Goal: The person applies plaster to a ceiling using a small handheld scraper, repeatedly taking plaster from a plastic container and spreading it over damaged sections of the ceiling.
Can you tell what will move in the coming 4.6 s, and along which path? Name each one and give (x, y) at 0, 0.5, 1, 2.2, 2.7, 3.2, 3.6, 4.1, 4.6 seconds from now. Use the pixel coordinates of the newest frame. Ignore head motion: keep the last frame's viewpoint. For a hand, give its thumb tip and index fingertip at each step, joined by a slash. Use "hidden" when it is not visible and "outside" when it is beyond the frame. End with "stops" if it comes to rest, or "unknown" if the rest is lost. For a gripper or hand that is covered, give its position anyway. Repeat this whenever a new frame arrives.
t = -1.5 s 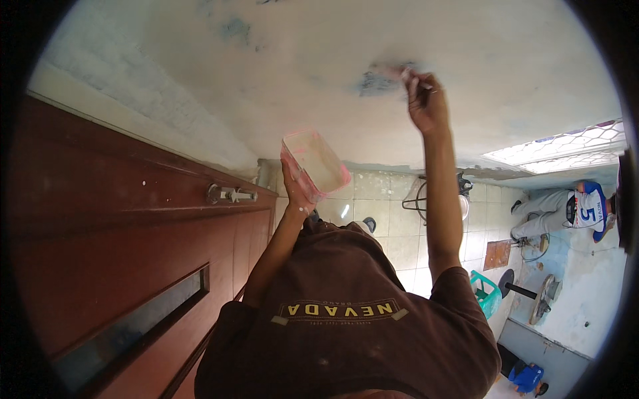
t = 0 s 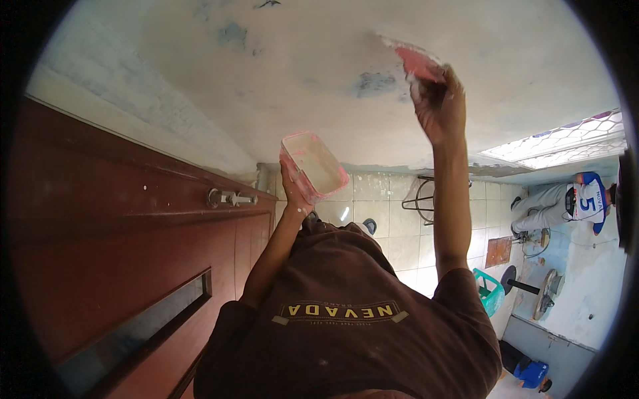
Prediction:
pink plastic plaster container: (313, 167) (313, 164) (329, 164) (369, 199) (362, 202) (362, 200) (365, 203) (367, 199) (373, 201)
red plastic scraper: (414, 60) (373, 155) (377, 146) (406, 138) (424, 162) (397, 175) (407, 177) (401, 174) (401, 164)
left hand: (281, 158)/(305, 144) (280, 155)/(305, 142) (297, 149)/(329, 142) (341, 173)/(366, 172) (333, 188)/(357, 176) (331, 188)/(354, 177) (334, 187)/(358, 174) (337, 182)/(358, 173) (343, 180)/(363, 170)
right hand: (439, 69)/(424, 66) (389, 156)/(386, 144) (393, 154)/(391, 142) (423, 131)/(413, 129) (439, 171)/(428, 163) (413, 199)/(403, 189) (419, 180)/(411, 164) (410, 158)/(405, 154) (410, 151)/(408, 145)

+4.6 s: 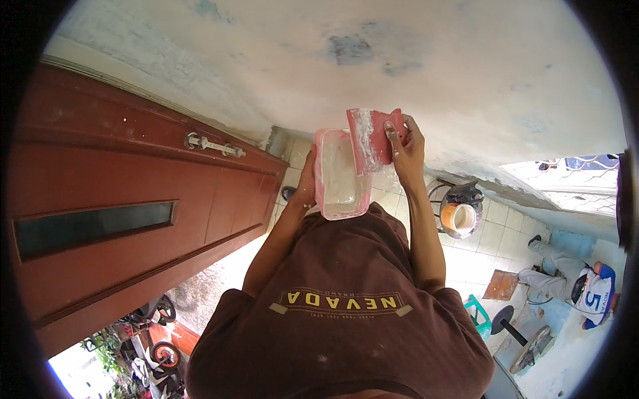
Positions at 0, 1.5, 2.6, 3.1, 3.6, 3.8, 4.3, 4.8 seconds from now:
pink plastic plaster container: (341, 175) (345, 159) (337, 146) (337, 146) (334, 143) stops
red plastic scraper: (376, 139) (373, 131) (343, 152) (374, 134) (392, 120) (368, 130) (349, 128) (344, 147)
left hand: (311, 144)/(340, 141) (320, 144)/(345, 137) (305, 136)/(334, 126) (306, 134)/(337, 122) (306, 132)/(335, 123) (305, 128)/(336, 118) stops
right hand: (389, 125)/(390, 120) (390, 138)/(392, 136) (351, 154)/(357, 138) (388, 127)/(382, 127) (395, 124)/(367, 116) (382, 125)/(381, 122) (359, 136)/(360, 127) (372, 156)/(367, 146)

